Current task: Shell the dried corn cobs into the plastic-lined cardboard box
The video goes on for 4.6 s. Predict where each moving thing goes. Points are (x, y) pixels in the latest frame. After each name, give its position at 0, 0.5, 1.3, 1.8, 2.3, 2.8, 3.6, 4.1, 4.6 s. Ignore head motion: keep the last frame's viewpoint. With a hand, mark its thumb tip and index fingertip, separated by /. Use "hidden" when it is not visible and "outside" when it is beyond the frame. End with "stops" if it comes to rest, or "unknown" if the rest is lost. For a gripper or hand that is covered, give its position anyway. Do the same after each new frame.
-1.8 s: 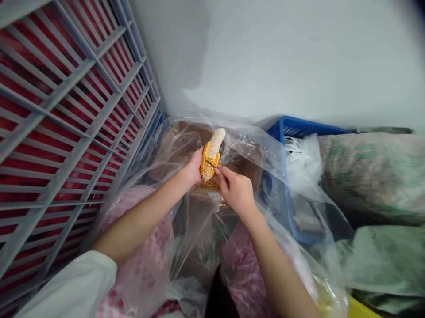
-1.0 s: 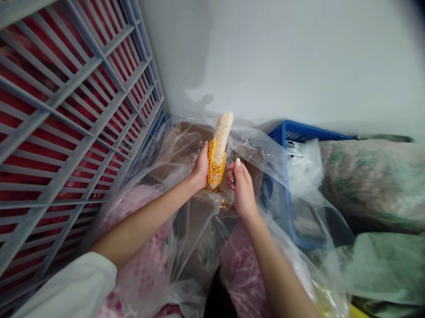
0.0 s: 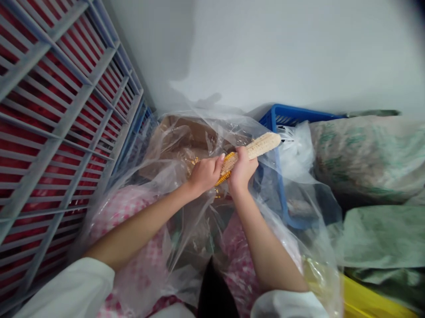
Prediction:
left hand: (224, 157)/(223, 170) (229, 161)/(222, 169) (228, 161)/(223, 175) (227, 161)/(222, 170) (226, 158)/(220, 172) (216, 139)/(209, 154) (229, 158)/(224, 171) (218, 148)/(216, 156) (231, 161)/(229, 173)
right hand: (239, 148)/(238, 151) (244, 147)/(240, 149) (243, 151)/(239, 154) (240, 148)/(237, 152) (240, 151)/(238, 155) (245, 147)/(244, 152) (246, 145)/(243, 150) (245, 144)/(244, 149) (245, 141)/(244, 146)

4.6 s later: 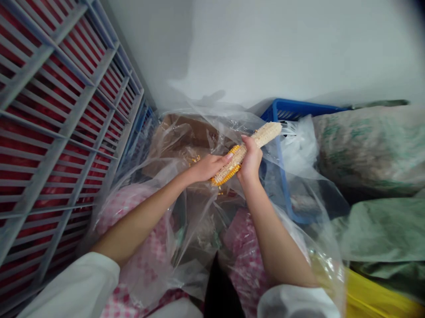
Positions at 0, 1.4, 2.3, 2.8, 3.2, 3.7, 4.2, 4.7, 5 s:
partly shelled corn cob: (244, 154) (236, 150) (237, 156) (243, 157) (240, 157) stops
right hand: (246, 136)/(244, 141) (229, 141)/(234, 141) (230, 143)/(233, 146) (240, 140)/(237, 140) (235, 140)/(234, 141) stops

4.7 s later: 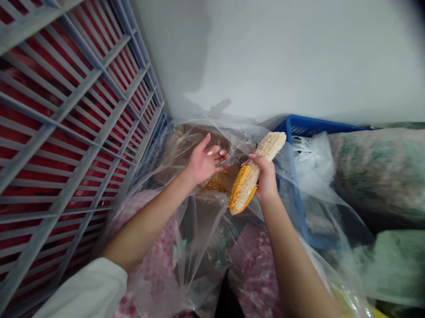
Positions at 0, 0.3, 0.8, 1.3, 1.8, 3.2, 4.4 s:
partly shelled corn cob: (256, 172) (255, 172) (251, 163) (223, 146) (229, 147) (233, 159) (231, 154)
thin dark metal pick: hidden hidden (256, 146) (237, 155) (235, 159) (237, 168) (238, 163)
left hand: (209, 136)/(212, 153) (205, 134)/(225, 146) (239, 158)/(248, 176) (219, 141)/(221, 151) (223, 148)/(223, 148) (230, 160)/(226, 163) (225, 153)/(224, 157)
right hand: (251, 156)/(250, 157) (250, 156)/(249, 156) (270, 146)/(251, 152) (243, 159)/(238, 159) (240, 164)/(239, 169) (240, 171)/(240, 181) (243, 165)/(242, 177)

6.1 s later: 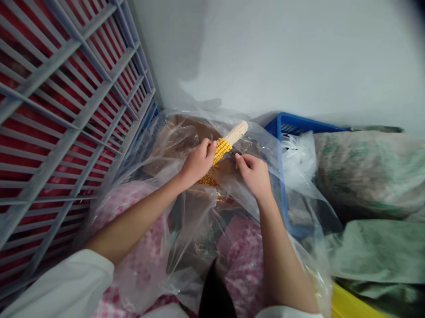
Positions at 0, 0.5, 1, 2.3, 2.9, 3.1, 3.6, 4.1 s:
partly shelled corn cob: (224, 147) (224, 151) (226, 150) (219, 155) (219, 150) stops
thin dark metal pick: (234, 151) (233, 149) (234, 152) (226, 152) (227, 152) (228, 153) (229, 150) (231, 150)
left hand: (215, 143)/(213, 151) (213, 145)/(219, 156) (217, 147)/(216, 154) (210, 149)/(211, 156) (209, 145)/(213, 153) (211, 146)/(211, 155) (212, 146)/(211, 154) (216, 153)/(214, 157)
right hand: (237, 156)/(238, 170) (240, 154)/(237, 166) (238, 155)/(238, 168) (223, 161)/(223, 164) (228, 160)/(224, 165) (228, 159)/(223, 164) (231, 157)/(227, 163) (226, 159)/(223, 163)

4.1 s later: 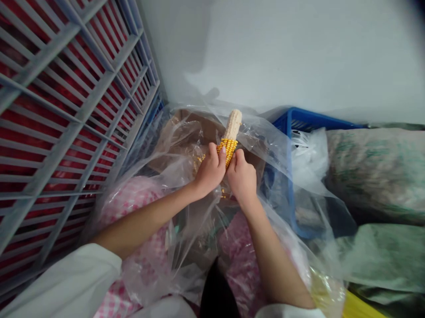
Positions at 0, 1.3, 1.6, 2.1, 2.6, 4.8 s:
left hand: (223, 149)/(220, 154) (221, 144)/(220, 150) (220, 143)/(220, 149) (221, 144)/(221, 151) (222, 142)/(222, 152) (226, 142)/(228, 147)
right hand: (233, 156)/(230, 160) (240, 152)/(234, 155) (242, 152)/(236, 154) (242, 151)/(236, 153) (239, 156)/(237, 157) unknown

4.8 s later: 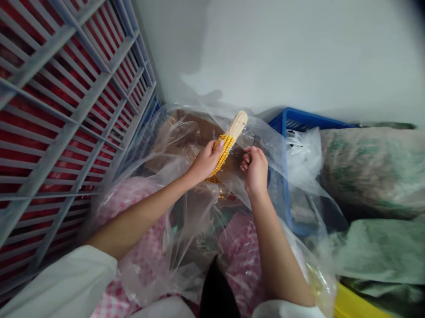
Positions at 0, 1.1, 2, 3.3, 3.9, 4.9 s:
partly shelled corn cob: (227, 143) (243, 141) (239, 142) (228, 143) (225, 140) (220, 137)
thin dark metal pick: hidden hidden (227, 135) (218, 140) hidden hidden
left hand: (223, 142)/(224, 147) (238, 155)/(237, 149) (229, 152)/(229, 150) (223, 149)/(224, 154) (216, 139)/(222, 150) (214, 142)/(220, 151)

